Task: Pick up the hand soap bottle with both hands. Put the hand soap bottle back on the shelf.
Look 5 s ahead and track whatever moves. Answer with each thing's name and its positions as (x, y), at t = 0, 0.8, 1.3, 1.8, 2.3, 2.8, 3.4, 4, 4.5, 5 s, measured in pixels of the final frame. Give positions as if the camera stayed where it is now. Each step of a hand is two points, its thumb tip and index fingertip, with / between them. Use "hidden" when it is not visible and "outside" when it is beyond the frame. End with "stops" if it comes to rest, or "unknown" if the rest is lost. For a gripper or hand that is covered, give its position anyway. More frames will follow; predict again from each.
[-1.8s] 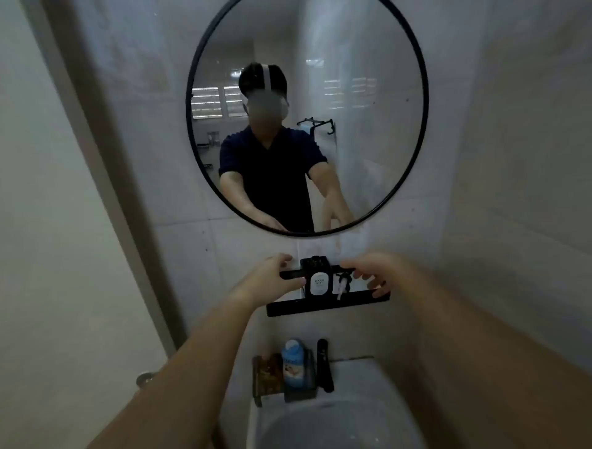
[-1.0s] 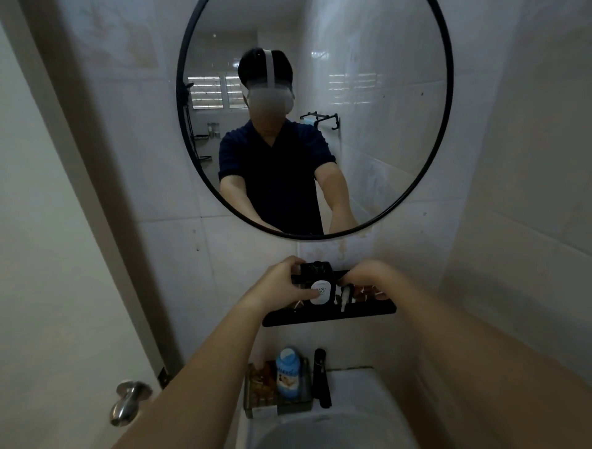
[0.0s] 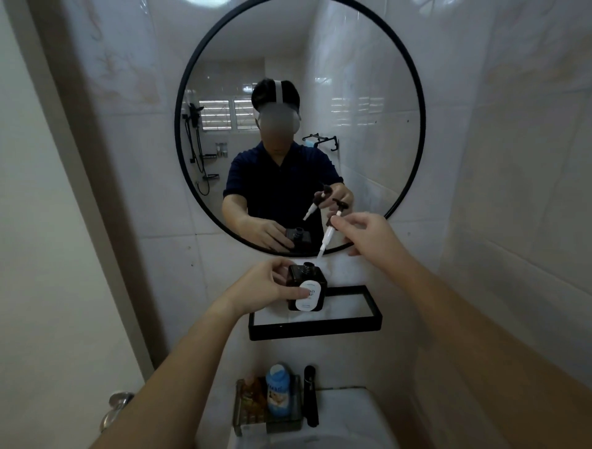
black hand soap bottle with white label: (307, 289) (316, 272) (316, 273) (309, 268) (306, 267) (304, 269) (302, 269) (302, 271) (300, 272) (305, 273)
black soap pump with white tube: (337, 218) (319, 234) (320, 237) (312, 232) (310, 231) (307, 233) (306, 232) (306, 234) (304, 235) (309, 235)
left hand: (309, 292)/(298, 266) (317, 273)/(304, 247) (316, 273)/(303, 248) (309, 268)/(297, 243) (306, 266)/(295, 242) (304, 269)/(292, 243) (302, 268)/(291, 241) (303, 270)/(292, 244) (301, 271)/(290, 244) (306, 272)/(294, 243)
right hand: (336, 216)/(333, 224) (317, 237)/(314, 234) (311, 244)/(315, 237) (313, 235)/(307, 229) (305, 234)/(308, 231) (309, 235)/(302, 231) (305, 235)/(299, 228) (303, 238)/(300, 233) (304, 238)/(298, 234) (305, 239)/(303, 235)

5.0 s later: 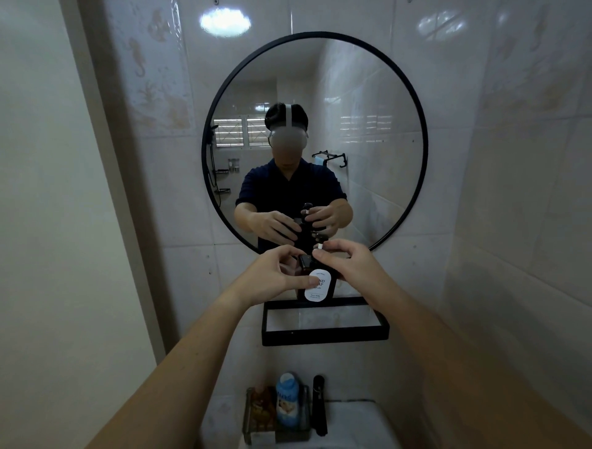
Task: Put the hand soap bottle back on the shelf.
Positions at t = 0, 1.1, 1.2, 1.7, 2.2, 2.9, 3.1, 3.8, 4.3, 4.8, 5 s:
left hand: (318, 279)/(306, 253) (319, 280)/(308, 255) (318, 279)/(308, 255) (324, 283)/(312, 258) (324, 288)/(311, 264) (325, 289)/(308, 265) (325, 287)/(307, 261) (313, 289)/(301, 262) (311, 290)/(301, 263) (313, 285)/(303, 260) (314, 281)/(305, 257)
right hand: (316, 249)/(315, 246) (318, 251)/(316, 247) (319, 253)/(315, 247) (320, 256)/(322, 252) (319, 260)/(321, 255) (311, 246)/(328, 244) (313, 244)/(333, 243) (307, 252)/(310, 235) (310, 253)/(308, 235) (312, 254)/(315, 228) (312, 266)/(315, 243)

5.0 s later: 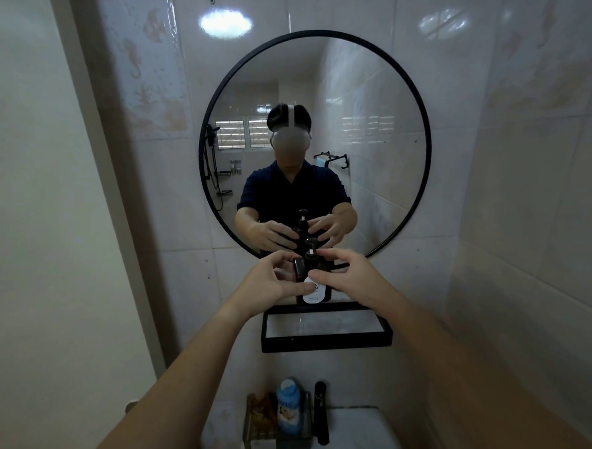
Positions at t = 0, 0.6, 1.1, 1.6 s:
black hand soap bottle with white label: (313, 282) (315, 294) (319, 309) (320, 314)
black soap pump with white tube: (311, 250) (313, 264) (318, 281) (320, 286)
left hand: (314, 286)/(305, 261) (317, 299)/(307, 271) (320, 315)/(311, 289) (320, 320)/(311, 295)
right hand: (312, 271)/(315, 247) (314, 286)/(316, 264) (320, 305)/(322, 287) (319, 307)/(321, 291)

